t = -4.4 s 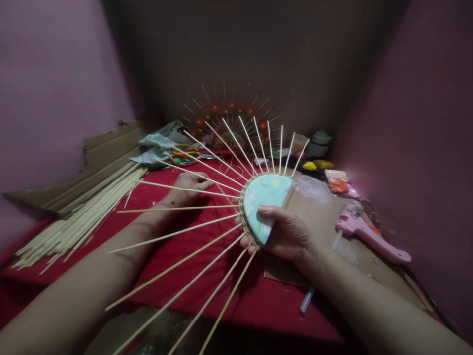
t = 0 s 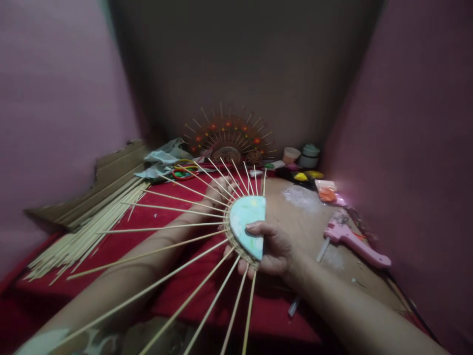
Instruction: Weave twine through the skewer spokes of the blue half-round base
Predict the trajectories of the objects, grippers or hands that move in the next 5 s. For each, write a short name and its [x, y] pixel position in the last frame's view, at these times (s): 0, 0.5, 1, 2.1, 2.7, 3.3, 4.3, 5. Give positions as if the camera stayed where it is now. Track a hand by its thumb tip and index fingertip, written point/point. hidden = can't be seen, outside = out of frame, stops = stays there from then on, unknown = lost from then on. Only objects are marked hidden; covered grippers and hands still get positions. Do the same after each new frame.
blue half-round base with skewer spokes: [247, 223] [255, 213] [275, 195] [234, 206] [208, 212] [206, 215] [192, 201] [186, 198]
small bundle of twine: hidden [208, 201] [208, 201] hidden hidden hidden [252, 232] [272, 230]
right hand: [248, 229]/[229, 233] [249, 218]/[237, 219] [262, 196]/[262, 193] unknown

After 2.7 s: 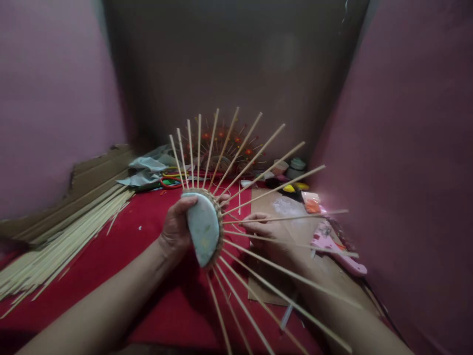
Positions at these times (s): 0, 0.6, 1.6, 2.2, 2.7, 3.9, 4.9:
blue half-round base with skewer spokes: [202, 226] [200, 229] [185, 214] [179, 211] [178, 210] [188, 210] [224, 226]
small bundle of twine: hidden hidden [249, 248] [267, 245] [278, 238] hidden hidden
left hand: [199, 201]/[214, 199] [197, 196]/[210, 202] [181, 185]/[190, 187] [174, 181]/[180, 181] [173, 180]/[179, 181] [177, 181]/[184, 181] [229, 220]/[234, 215]
right hand: [242, 223]/[246, 226] [240, 227]/[244, 229] [287, 207]/[285, 206] [284, 202]/[287, 204] [294, 201]/[294, 206] [229, 252]/[224, 242] [243, 226]/[243, 224]

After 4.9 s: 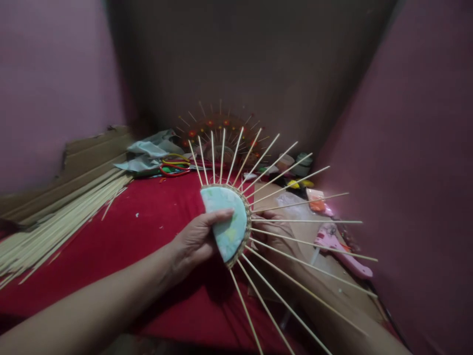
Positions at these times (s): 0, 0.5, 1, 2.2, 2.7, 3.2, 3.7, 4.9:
blue half-round base with skewer spokes: [227, 219] [215, 206] [203, 195] [182, 179] [199, 190] [207, 196] [201, 190] [165, 170]
left hand: [232, 213]/[238, 208] [219, 199]/[227, 194] [205, 187]/[213, 182] [180, 172]/[187, 163] [200, 180]/[205, 174] [209, 186]/[217, 183] [201, 179]/[210, 176] [166, 161]/[171, 149]
right hand: [248, 221]/[248, 219] [246, 222]/[247, 224] [257, 214]/[263, 217] [253, 226]/[258, 234] [239, 219]/[232, 213] unknown

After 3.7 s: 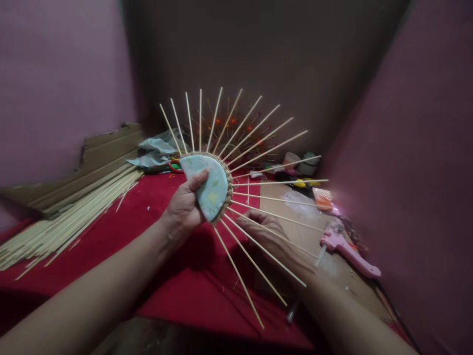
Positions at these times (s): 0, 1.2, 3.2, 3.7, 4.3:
blue half-round base with skewer spokes: [209, 184] [175, 165] [218, 188] [221, 188] [199, 173]
left hand: [209, 174]/[218, 171] [176, 156]/[181, 145] [213, 176]/[224, 174] [215, 174]/[233, 173] [190, 158]/[212, 156]
right hand: [241, 218]/[246, 228] [268, 209]/[270, 214] [239, 221]/[239, 225] [241, 222]/[242, 229] [253, 216]/[251, 220]

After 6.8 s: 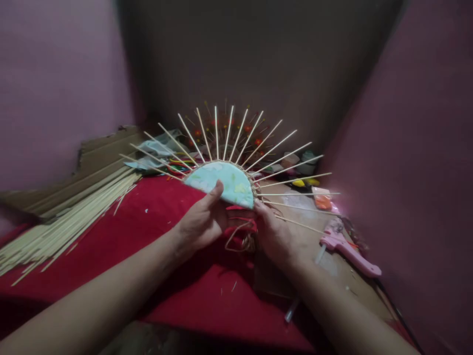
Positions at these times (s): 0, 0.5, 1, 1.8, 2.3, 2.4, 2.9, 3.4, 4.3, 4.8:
blue half-round base with skewer spokes: [223, 183] [207, 185] [207, 184] [194, 177] [178, 166] [169, 161] [142, 152] [176, 163] [186, 165] [196, 173]
small bundle of twine: [246, 243] [246, 238] [248, 242] [252, 237] [287, 221] [290, 217] [352, 185] [294, 208] [287, 210] [257, 222]
left hand: [225, 181]/[244, 187] [233, 190]/[230, 195] [230, 190]/[229, 192] [219, 182]/[220, 184] [205, 170]/[206, 172] [194, 164]/[196, 166] [170, 153]/[173, 154] [201, 166]/[201, 168] [205, 171]/[204, 172] [210, 174]/[208, 178]

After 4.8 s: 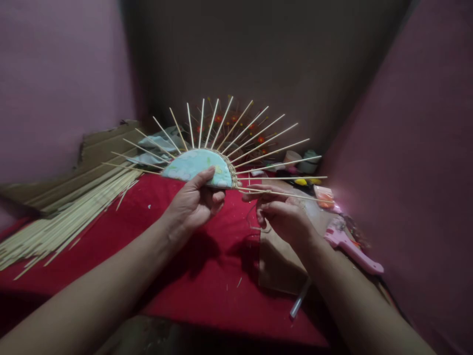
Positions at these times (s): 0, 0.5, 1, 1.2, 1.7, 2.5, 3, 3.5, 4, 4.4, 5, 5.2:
blue half-round base with skewer spokes: [202, 169] [208, 172] [220, 182] [223, 183] [218, 180] [202, 171] [202, 170] [208, 171] [212, 174] [214, 175] [216, 176] [204, 168]
small bundle of twine: [263, 219] [269, 213] [299, 207] [299, 205] [300, 205] [300, 208] [299, 209] [298, 209] [299, 210] [297, 208] stops
left hand: [216, 170]/[213, 174] [221, 172]/[218, 177] [235, 186]/[237, 189] [236, 188]/[244, 186] [234, 188]/[238, 186] [219, 176]/[221, 174] [219, 176]/[220, 174] [221, 177]/[223, 172] [221, 179]/[226, 174] [224, 182]/[235, 181] [228, 185]/[234, 182] [219, 177]/[219, 172]
right hand: [265, 209]/[252, 189] [273, 204]/[273, 202] [256, 192]/[252, 193] [255, 193]/[252, 193] [260, 193]/[259, 194] [303, 180]/[307, 186] [310, 178]/[315, 184] [312, 180]/[319, 184] [311, 178]/[318, 183] [304, 176]/[310, 180] [287, 183]/[292, 188] [299, 183]/[307, 186]

